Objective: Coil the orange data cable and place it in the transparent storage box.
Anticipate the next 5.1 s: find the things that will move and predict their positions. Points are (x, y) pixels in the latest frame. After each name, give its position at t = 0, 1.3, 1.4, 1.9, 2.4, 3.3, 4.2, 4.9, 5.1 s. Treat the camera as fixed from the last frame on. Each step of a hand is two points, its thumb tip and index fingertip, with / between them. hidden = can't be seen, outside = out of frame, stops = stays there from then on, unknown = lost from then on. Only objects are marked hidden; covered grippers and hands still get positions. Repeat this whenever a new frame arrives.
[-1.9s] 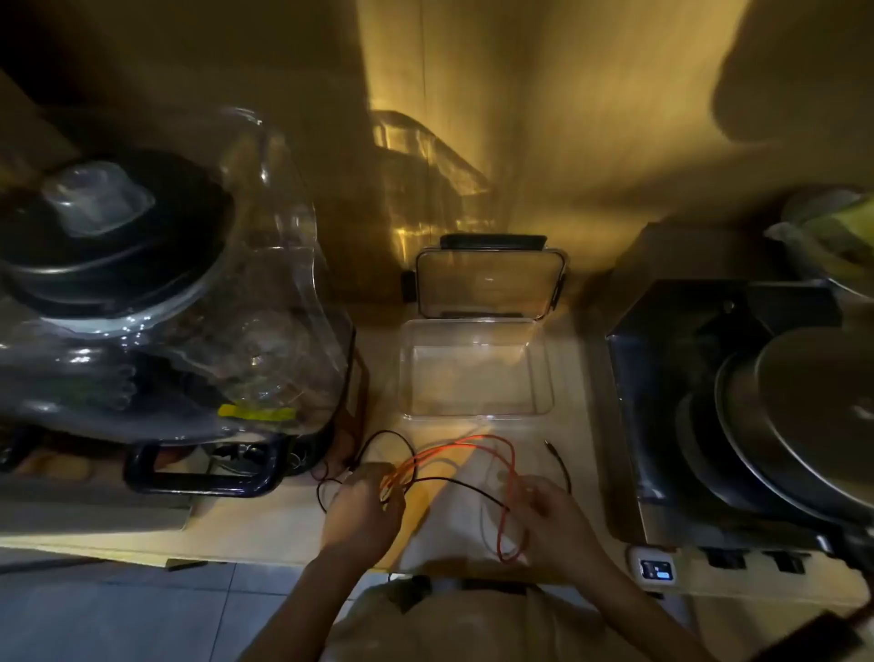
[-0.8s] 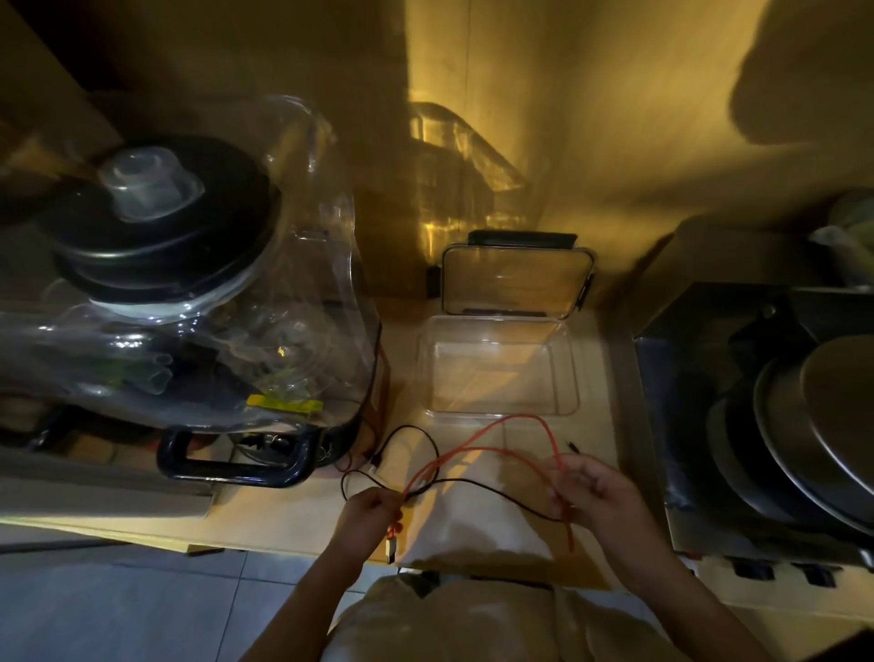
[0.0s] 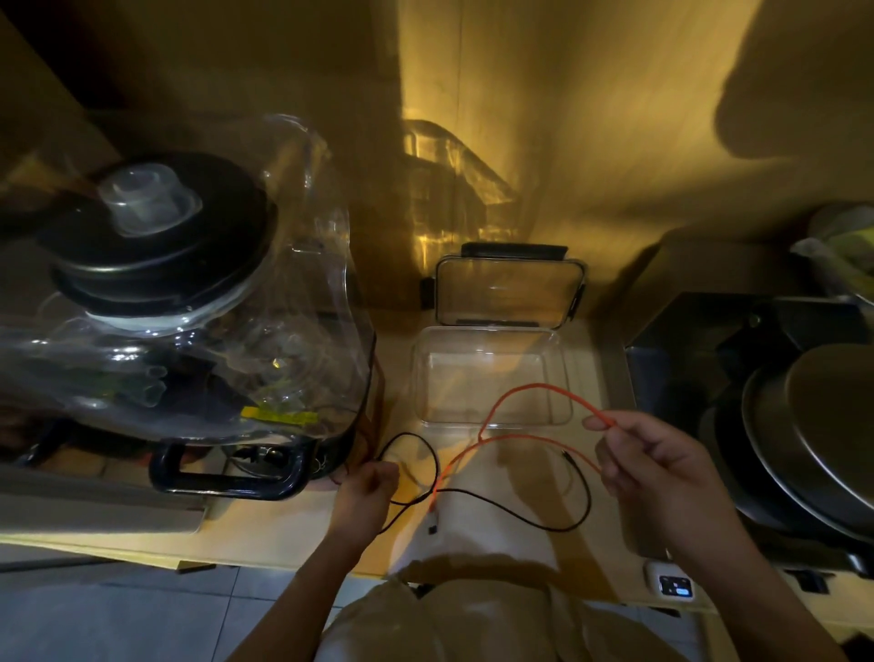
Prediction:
orange data cable: (539, 386) (574, 331) (580, 315) (605, 345) (521, 344) (517, 393) (515, 356) (517, 369) (504, 357)
black data cable: (451, 490) (483, 545) stops
left hand: (394, 473)/(401, 478) (464, 393)/(475, 386) (470, 390)/(485, 381) (465, 412)/(488, 432) (389, 336)/(423, 322) (436, 322)/(465, 285) (522, 378)/(535, 369) (450, 317)/(436, 367) (421, 305)/(406, 350)
right hand: (612, 430)/(585, 426) (671, 407)/(625, 388) (683, 400)/(638, 376) (734, 393)/(700, 380) (641, 423)/(639, 401) (604, 446)/(597, 446) (624, 437)/(606, 440) (653, 419)/(647, 408) (651, 414)/(644, 411)

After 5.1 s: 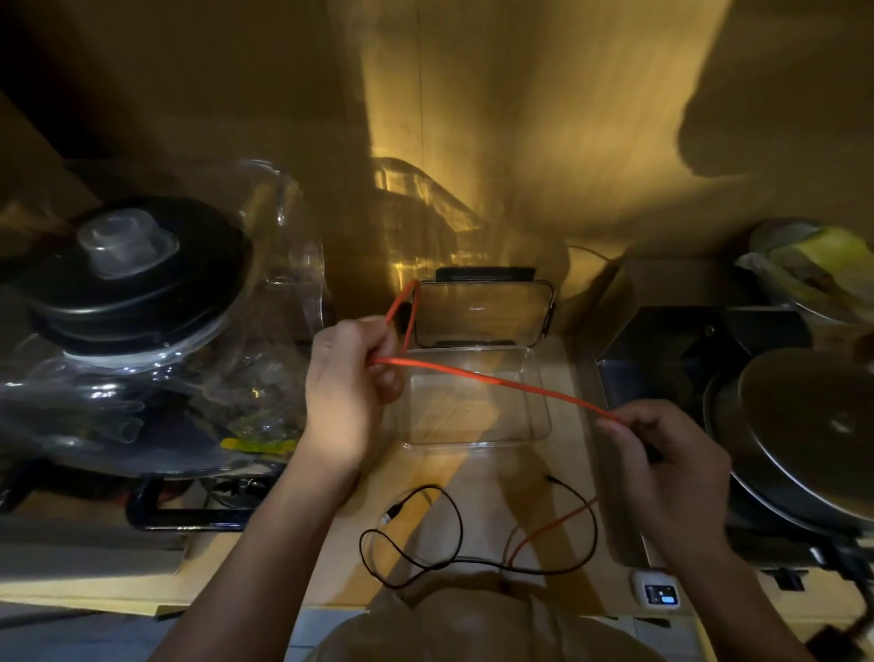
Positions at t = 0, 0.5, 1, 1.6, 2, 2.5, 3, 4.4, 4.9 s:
orange data cable: (471, 375) (483, 337) (474, 340) (433, 295) (428, 285) (428, 359) (435, 365) (424, 396) (463, 388)
left hand: (389, 331)/(376, 374) (396, 344)/(384, 385) (396, 346)/(385, 389) (335, 306)/(316, 332) (334, 302)/(343, 316) (337, 297)/(387, 274) (448, 345)/(462, 294) (420, 394)/(410, 451) (407, 381)/(381, 437)
right hand: (612, 423)/(606, 420) (631, 376)/(616, 383) (625, 380)/(602, 386) (603, 403)/(619, 391) (617, 409)/(610, 407) (566, 430)/(554, 442) (528, 457)/(523, 462) (577, 436)/(571, 423) (607, 392)/(599, 375)

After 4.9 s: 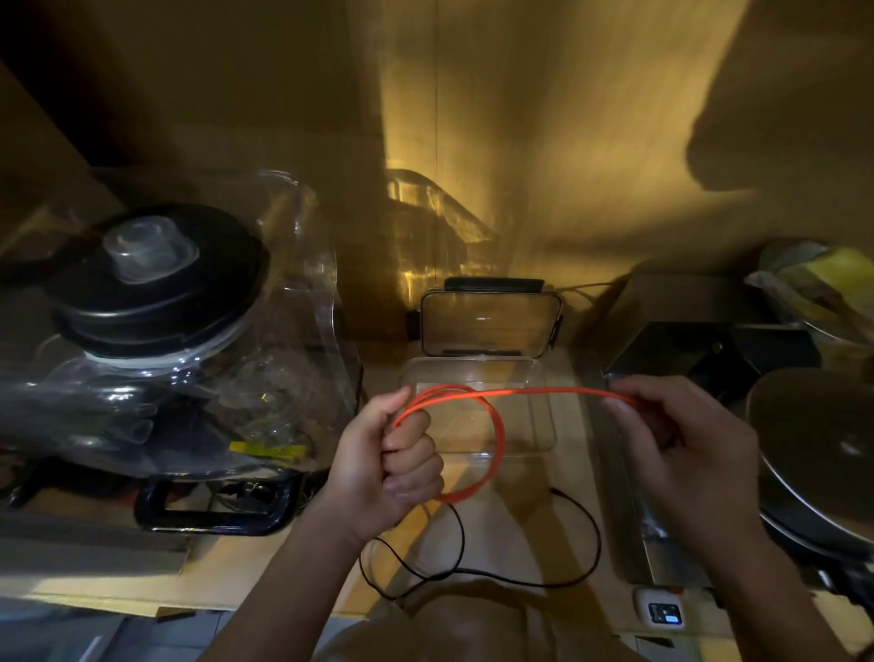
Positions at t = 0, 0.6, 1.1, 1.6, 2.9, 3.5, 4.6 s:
orange data cable: (471, 399) (466, 393) (445, 410) (447, 470) (480, 483) (495, 496) (487, 466)
left hand: (416, 391)/(389, 445) (407, 378)/(397, 425) (386, 369)/(390, 393) (416, 374)/(436, 387) (503, 445)/(524, 476) (480, 425)/(469, 457) (450, 430)/(472, 424)
right hand: (615, 407)/(607, 390) (589, 420)/(583, 408) (543, 490)/(497, 459) (500, 514)/(478, 501) (510, 455)/(513, 446) (543, 441)/(508, 441) (520, 446)/(496, 444)

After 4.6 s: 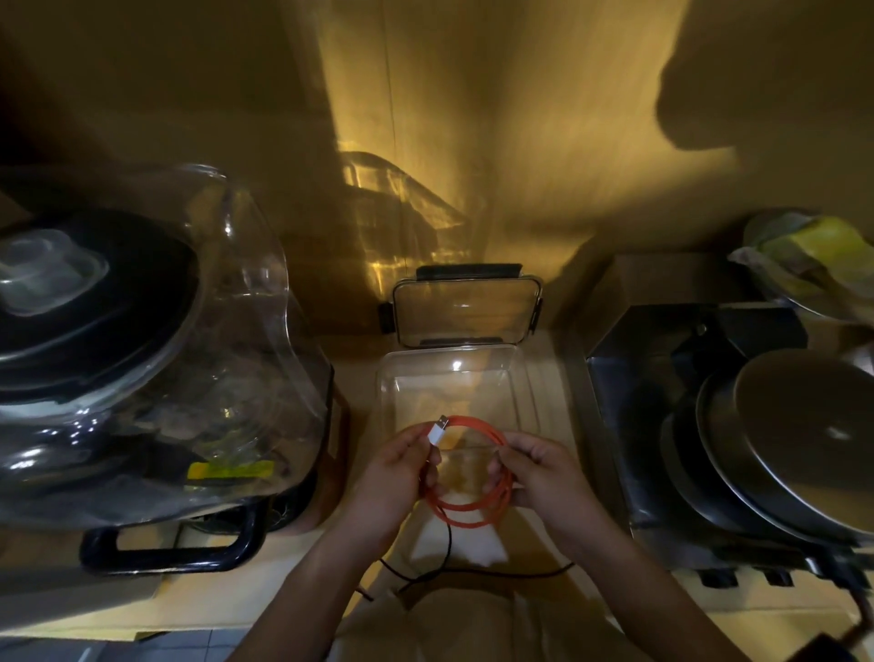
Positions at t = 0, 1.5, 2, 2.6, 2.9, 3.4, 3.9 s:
orange data cable: (468, 472) (445, 390) (440, 392) (427, 389) (428, 393) (423, 393) (421, 394)
left hand: (428, 437)/(451, 428) (419, 387)/(423, 392) (419, 386)/(413, 389) (449, 401)/(420, 395) (438, 406)/(409, 385) (425, 408)/(409, 389) (430, 419)/(420, 406)
right hand: (501, 449)/(477, 448) (471, 382)/(464, 373) (463, 398)/(448, 382) (450, 402)/(432, 382) (450, 402)/(436, 385) (457, 410)/(444, 391) (456, 406)/(443, 393)

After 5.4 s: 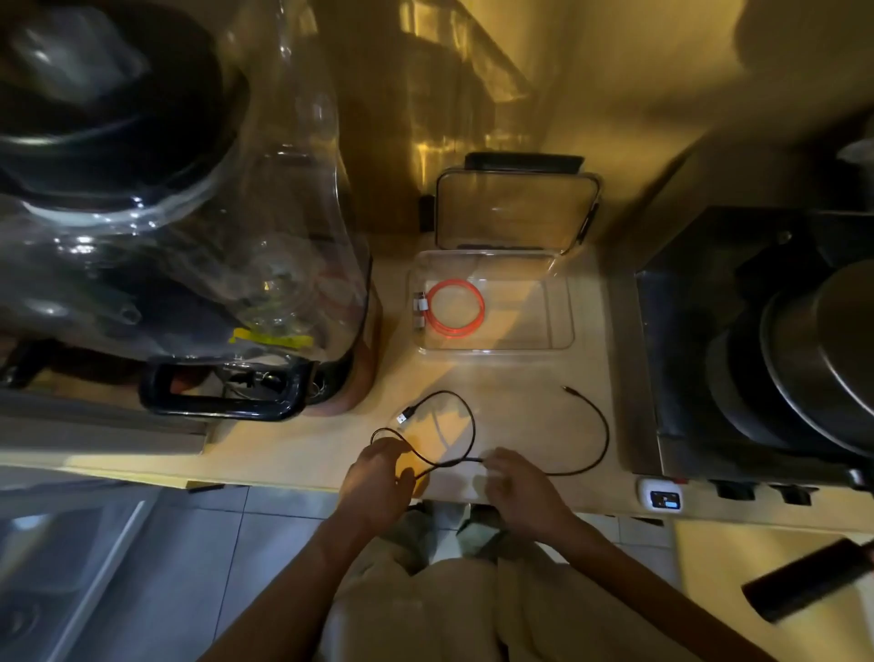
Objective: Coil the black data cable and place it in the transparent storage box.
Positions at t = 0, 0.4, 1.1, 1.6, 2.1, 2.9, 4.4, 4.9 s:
black data cable: (467, 460) (470, 464) (469, 428) (465, 409) (468, 413) (478, 371) (470, 375) (463, 363)
left hand: (409, 472)/(408, 448) (435, 471)/(433, 453) (421, 464)/(415, 432) (430, 451)/(427, 412) (427, 416)/(422, 385) (449, 396)/(445, 399) (446, 353)/(462, 361) (433, 326)/(449, 335)
right hand: (484, 479)/(483, 461) (494, 496)/(488, 474) (518, 477)/(527, 464) (513, 462)/(516, 448) (503, 426)/(495, 440) (534, 370)/(511, 371) (481, 381)/(465, 374) (451, 418)/(441, 414)

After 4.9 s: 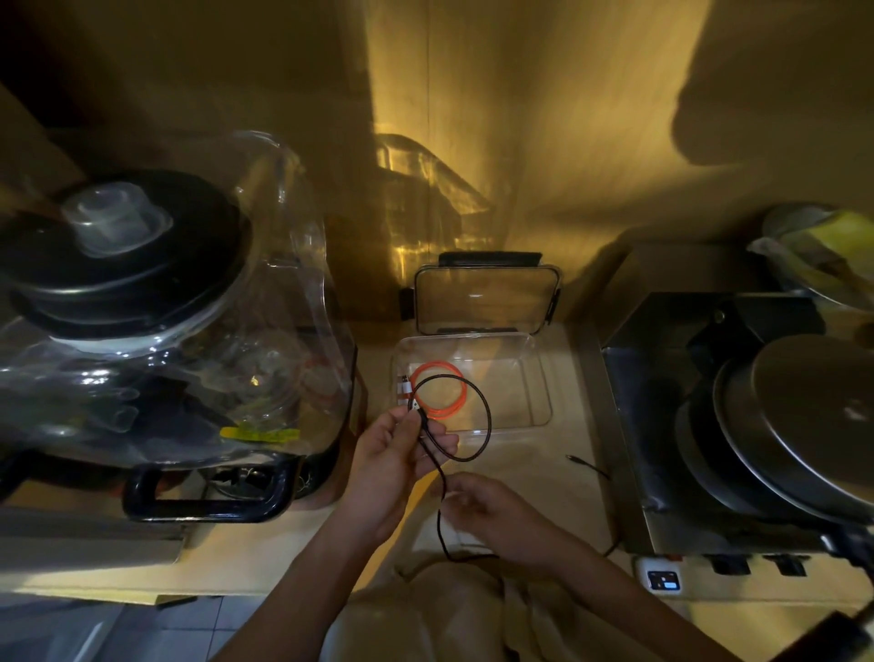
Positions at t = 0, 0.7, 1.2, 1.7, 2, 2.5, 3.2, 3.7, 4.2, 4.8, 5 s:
black data cable: (448, 444) (432, 451) (440, 455) (435, 478) (436, 486) (438, 487) (459, 462) (450, 448) (435, 444) (442, 444) (452, 437)
left hand: (415, 413)/(430, 421) (390, 403)/(408, 403) (406, 419)/(416, 414) (399, 417)/(405, 427) (395, 411)/(420, 422) (388, 407)/(396, 432) (394, 411)/(423, 441) (369, 401)/(388, 428) (354, 390)/(379, 408) (364, 394)/(382, 410) (374, 385)/(400, 401)
right hand: (436, 505)/(426, 501) (485, 527)/(476, 519) (460, 504)/(454, 526) (467, 497)/(466, 513) (518, 501)/(530, 531) (549, 516)/(554, 541) (498, 467)/(505, 478) (520, 445)/(524, 465) (602, 420)/(593, 443) (603, 399)/(589, 413) (592, 412)/(577, 425)

